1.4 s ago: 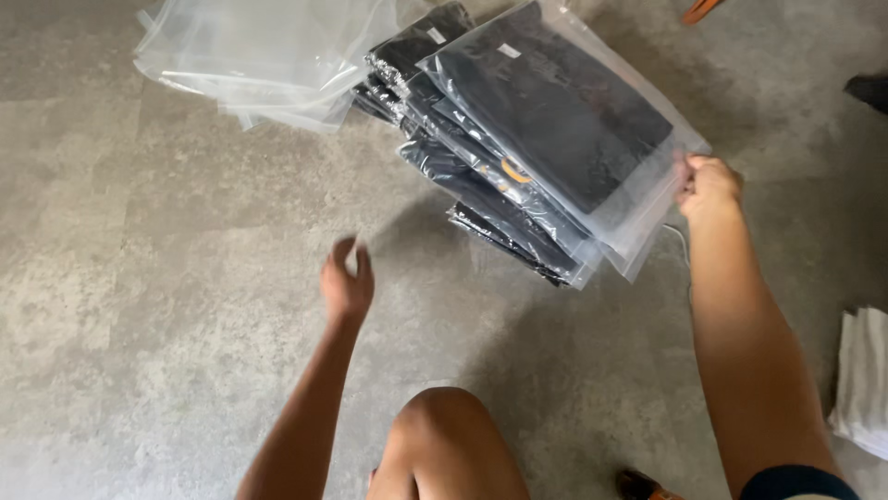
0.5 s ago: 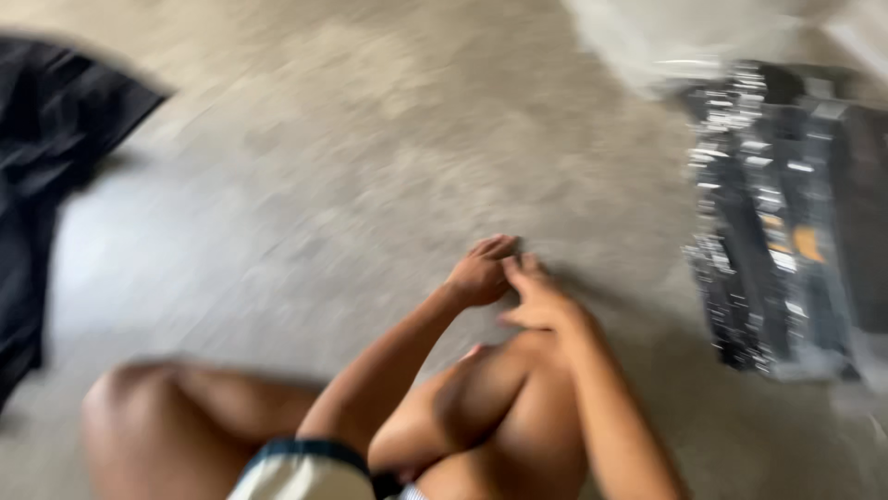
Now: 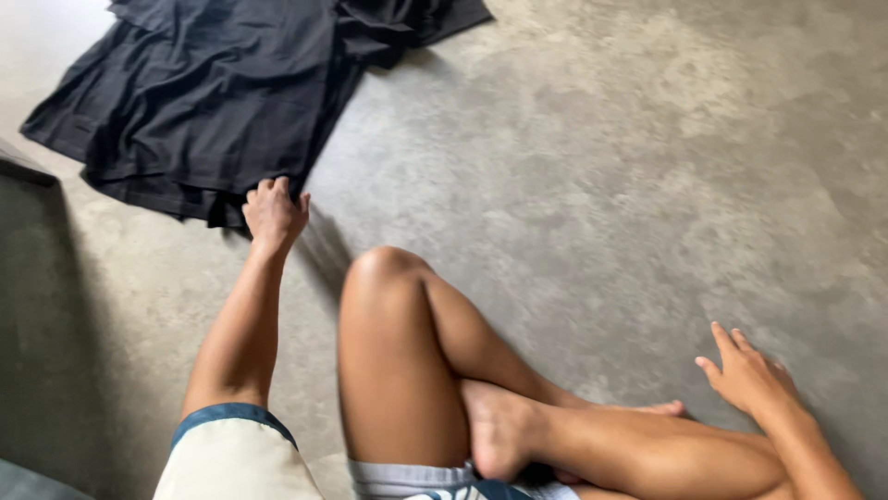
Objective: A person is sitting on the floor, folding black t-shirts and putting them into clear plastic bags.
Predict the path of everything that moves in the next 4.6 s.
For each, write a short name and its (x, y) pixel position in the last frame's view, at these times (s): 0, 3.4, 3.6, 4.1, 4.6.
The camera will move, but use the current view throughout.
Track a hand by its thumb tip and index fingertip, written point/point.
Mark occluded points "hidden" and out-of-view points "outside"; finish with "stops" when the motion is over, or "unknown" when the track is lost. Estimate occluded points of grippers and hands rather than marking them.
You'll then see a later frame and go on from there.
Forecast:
black t-shirt: (222, 90) (677, 183) (618, 171) (599, 187) (603, 197)
left hand: (311, 195)/(291, 183) (535, 30)/outside (506, 209)/(489, 170) (434, 229)/(412, 215) (430, 232)/(415, 215)
right hand: (697, 362)/(715, 327) outside (697, 296)/(744, 279) (736, 320)/(747, 335) (759, 327)/(772, 335)

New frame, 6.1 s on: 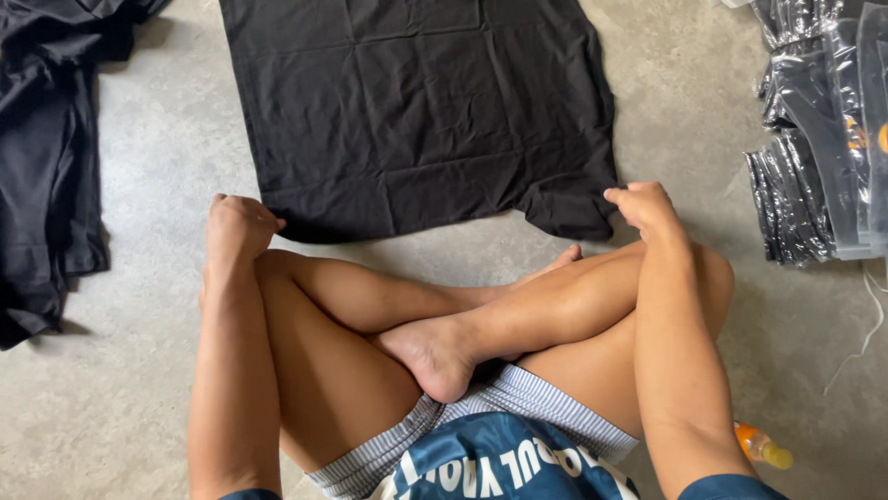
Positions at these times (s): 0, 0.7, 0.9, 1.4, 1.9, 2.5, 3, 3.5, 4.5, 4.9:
black t-shirt: (430, 104) (421, 111) (407, 101) (406, 79) (416, 84) (433, 109) (432, 101) (432, 101) (432, 101) (445, 108)
left hand: (280, 223)/(274, 221) (255, 204)/(246, 205) (226, 177)/(224, 178) (254, 157)/(220, 158) (243, 196)/(227, 189) (279, 191)/(249, 183) (395, 176)/(384, 137) (305, 174)/(271, 148) (407, 131)/(389, 132) (503, 119)/(507, 107)
right hand: (607, 191)/(623, 193) (626, 202)/(647, 188) (643, 146)/(646, 137) (601, 133)/(614, 127) (615, 140)/(620, 143) (575, 158)/(602, 137) (444, 173)/(448, 136) (581, 146)/(600, 122) (577, 92)/(567, 68) (573, 94)/(579, 64)

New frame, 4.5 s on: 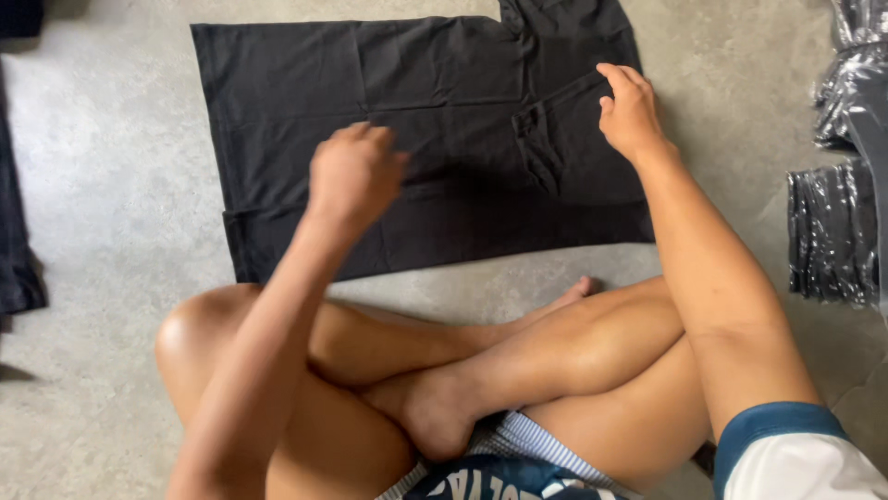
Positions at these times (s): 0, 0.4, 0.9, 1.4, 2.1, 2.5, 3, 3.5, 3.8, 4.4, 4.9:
black t-shirt: (430, 146) (449, 132) (468, 151) (455, 153) (437, 152) (447, 148) (447, 148) (443, 140) (436, 175) (450, 194) (445, 186)
left hand: (400, 154)/(379, 155) (515, 127)/(521, 114) (548, 157)/(566, 155) (536, 211)/(548, 206) (555, 212)/(557, 169) (501, 168)/(493, 120) (230, 68)/(211, 14) (200, 40)/(217, 36) (202, 144)/(223, 132) (223, 191)/(224, 178) (276, 187)/(237, 151)
right hand: (607, 101)/(599, 69) (601, 101)/(614, 64) (632, 147)/(660, 78) (593, 163)/(597, 124) (614, 160)/(627, 142) (553, 179)/(574, 130) (563, 61)/(576, 30) outside (627, 114)/(653, 100) (652, 170)/(649, 152) (607, 220)/(607, 184)

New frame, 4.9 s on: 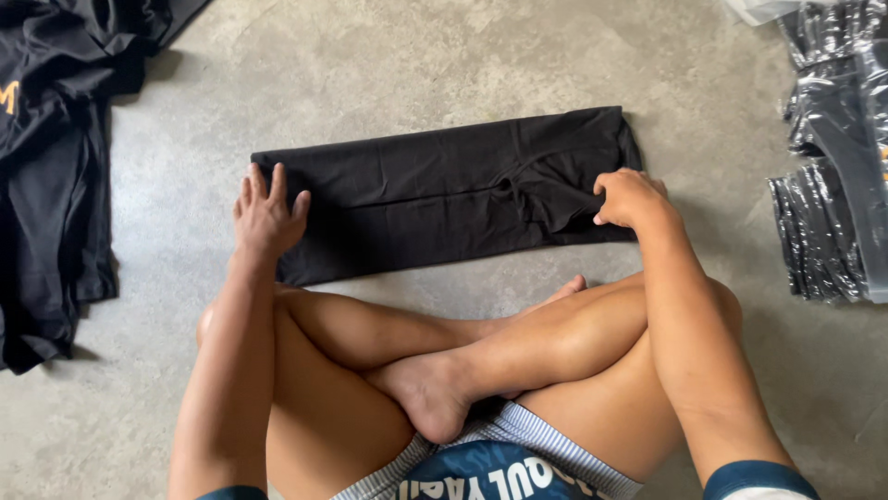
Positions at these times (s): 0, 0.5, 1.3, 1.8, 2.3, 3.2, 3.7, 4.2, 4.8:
black t-shirt: (447, 197) (447, 181) (447, 181) (447, 192) (479, 182) (485, 173) (471, 180) (466, 186) (466, 186)
left hand: (306, 194)/(277, 170) (303, 160)/(269, 133) (390, 159)/(383, 119) (589, 230)/(567, 172) (539, 159)/(543, 142) (533, 152)/(532, 127) (520, 162)/(523, 147) (554, 177)/(545, 142) (359, 155)/(341, 119)
right hand: (592, 221)/(591, 191) (506, 155)/(507, 125) (580, 152)/(582, 121) (600, 195)/(603, 179) (610, 161)/(609, 135) (604, 135)/(602, 106) (597, 134)/(597, 106) (542, 145)/(554, 118) (563, 147)/(587, 115)

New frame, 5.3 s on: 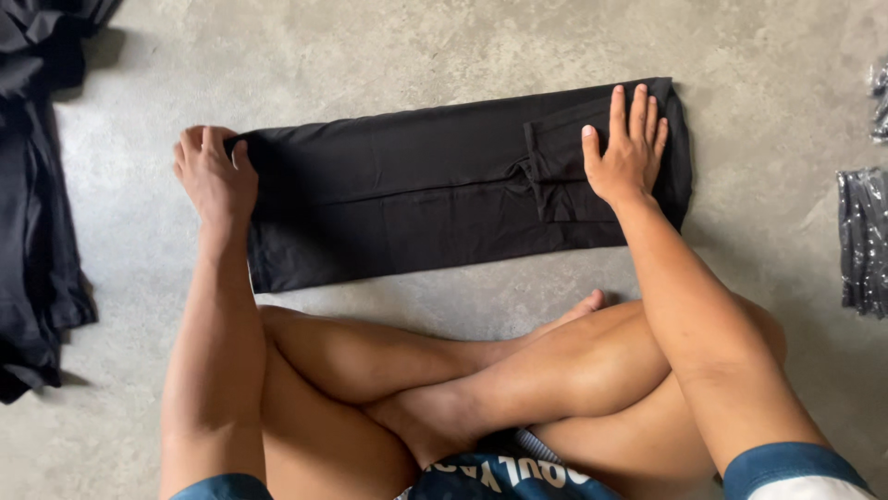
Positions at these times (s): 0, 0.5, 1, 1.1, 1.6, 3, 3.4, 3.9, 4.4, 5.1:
black t-shirt: (458, 185) (457, 179) (461, 167) (460, 164) (436, 174) (591, 156) (593, 159) (597, 157) (546, 149) (488, 165)
left hand: (240, 148)/(234, 137) (238, 134)/(212, 106) (267, 173)/(241, 182) (265, 173)/(243, 183) (272, 143)/(245, 149) (695, 81)/(679, 79) (676, 91)/(680, 79) (672, 85)/(681, 53) (498, 173)/(489, 126) (448, 264)/(428, 273)
right hand: (589, 129)/(618, 87) (587, 124)/(620, 85) (346, 281)/(332, 264) (293, 300)/(286, 266) (222, 298)/(236, 284) (733, 215)/(699, 210) (738, 202)/(703, 196) (710, 207)/(691, 202) (682, 173)/(689, 154) (574, 229)/(584, 225)

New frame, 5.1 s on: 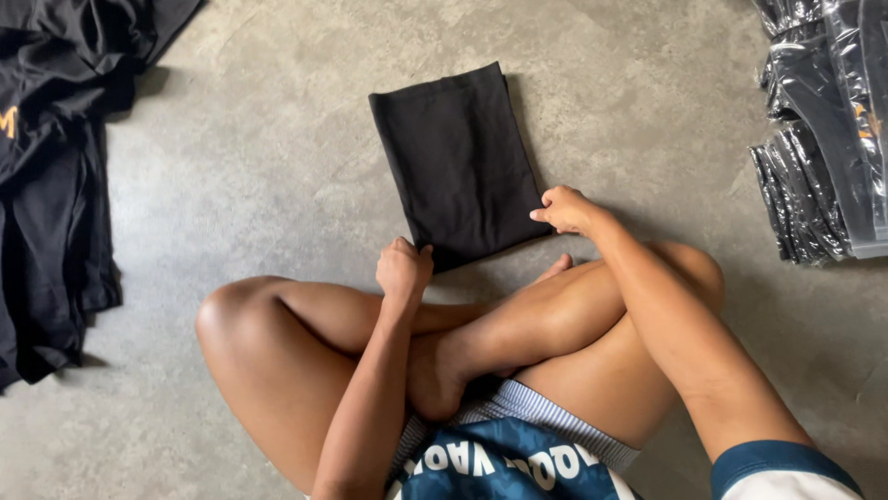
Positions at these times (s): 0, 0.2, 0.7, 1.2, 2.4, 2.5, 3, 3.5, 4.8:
empty clear plastic bag: hidden hidden hidden hidden hidden hidden hidden outside (541, 103)
left hand: (429, 250)/(412, 260) (424, 253)/(415, 260) (415, 272)/(403, 263) (427, 238)/(393, 217) (440, 147)/(407, 112) (456, 140)/(423, 100) (492, 143)/(459, 101) (491, 145)/(457, 104) (445, 216)/(458, 181)
right hand: (535, 214)/(543, 212) (540, 213)/(546, 213) (541, 243)/(550, 241) (516, 199)/(530, 174) (467, 134)/(478, 92) (471, 139)/(482, 98) (658, 35)/outside (678, 29)/(701, 13) (451, 200)/(450, 165)

